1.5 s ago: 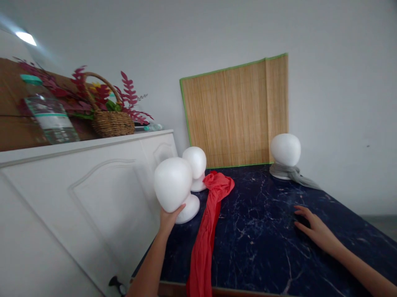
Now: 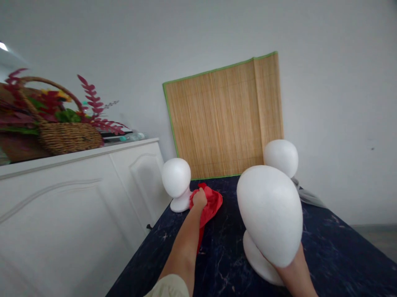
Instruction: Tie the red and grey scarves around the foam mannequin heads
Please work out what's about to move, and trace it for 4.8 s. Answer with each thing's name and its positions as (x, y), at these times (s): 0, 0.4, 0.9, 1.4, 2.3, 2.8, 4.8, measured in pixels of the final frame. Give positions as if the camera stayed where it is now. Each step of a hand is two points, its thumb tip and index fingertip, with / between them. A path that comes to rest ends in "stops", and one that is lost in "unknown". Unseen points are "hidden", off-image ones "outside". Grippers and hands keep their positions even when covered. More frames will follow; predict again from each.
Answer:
white foam mannequin head: (249, 217) (269, 218) (287, 227) stops
coral red sheer scarf: (210, 206) (191, 210) (195, 247) (220, 276) outside (260, 280) (228, 219)
left hand: (210, 194)/(204, 190) (184, 175)/(187, 173) (185, 219)/(180, 209) outside/(183, 231) unknown

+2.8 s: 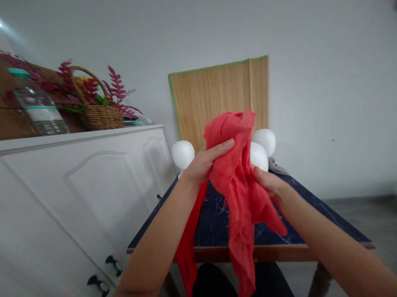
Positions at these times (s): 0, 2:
coral red sheer scarf: (239, 177) (224, 180)
left hand: (230, 138)/(239, 137) (220, 185)/(220, 183)
right hand: (254, 170)/(233, 169) (278, 181)/(278, 180)

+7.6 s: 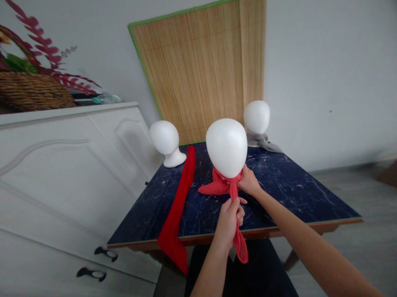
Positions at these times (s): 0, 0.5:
left hand: (240, 200)/(245, 206) (218, 186)/(215, 178)

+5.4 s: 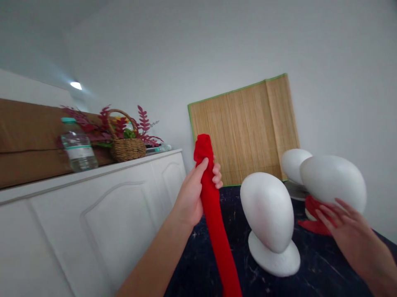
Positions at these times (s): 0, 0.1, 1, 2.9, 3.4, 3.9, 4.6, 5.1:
long bright red scarf: (214, 219) (220, 232) outside (308, 210) (314, 240) (294, 292) outside (289, 279)
left hand: (213, 161)/(218, 162) (218, 170)/(226, 171) (221, 245)/(235, 243) (214, 196)/(215, 199) (236, 260)/(241, 262) (273, 261)/(271, 254) (269, 263)/(271, 250) (262, 259)/(261, 256)

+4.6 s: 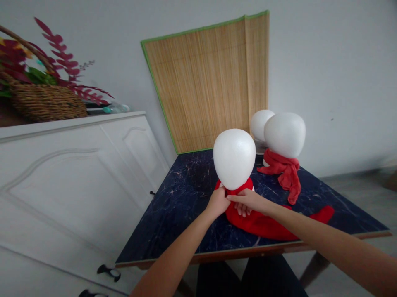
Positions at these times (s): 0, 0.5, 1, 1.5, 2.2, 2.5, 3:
long bright red scarf: (248, 221) (243, 204) (230, 200) (223, 205) (226, 212) (229, 210) (242, 215)
left hand: (231, 199)/(233, 190) (226, 197)/(226, 195) (213, 204)/(216, 202) (200, 225)/(204, 222) (202, 243)/(200, 256) (208, 237)/(208, 253) (237, 278)/(241, 288)
right hand: (227, 196)/(236, 208) (248, 193)/(251, 192) (253, 189)/(255, 189) (252, 187)/(254, 190) (250, 185)/(248, 184) (247, 181)/(247, 179) (249, 180)/(248, 178)

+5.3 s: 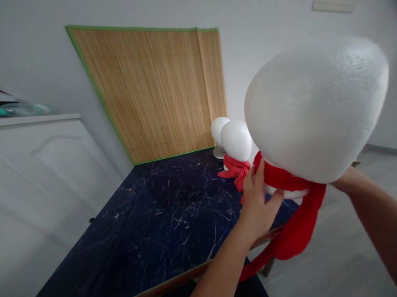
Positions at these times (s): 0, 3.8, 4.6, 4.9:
white foam mannequin head: (313, 120) (182, 144) (173, 170) (173, 170)
long bright red scarf: (307, 210) (236, 222) (199, 210) (200, 207)
right hand: (297, 168)/(291, 154) (170, 183)/(192, 160) (196, 177)/(196, 178) (191, 181)/(193, 186)

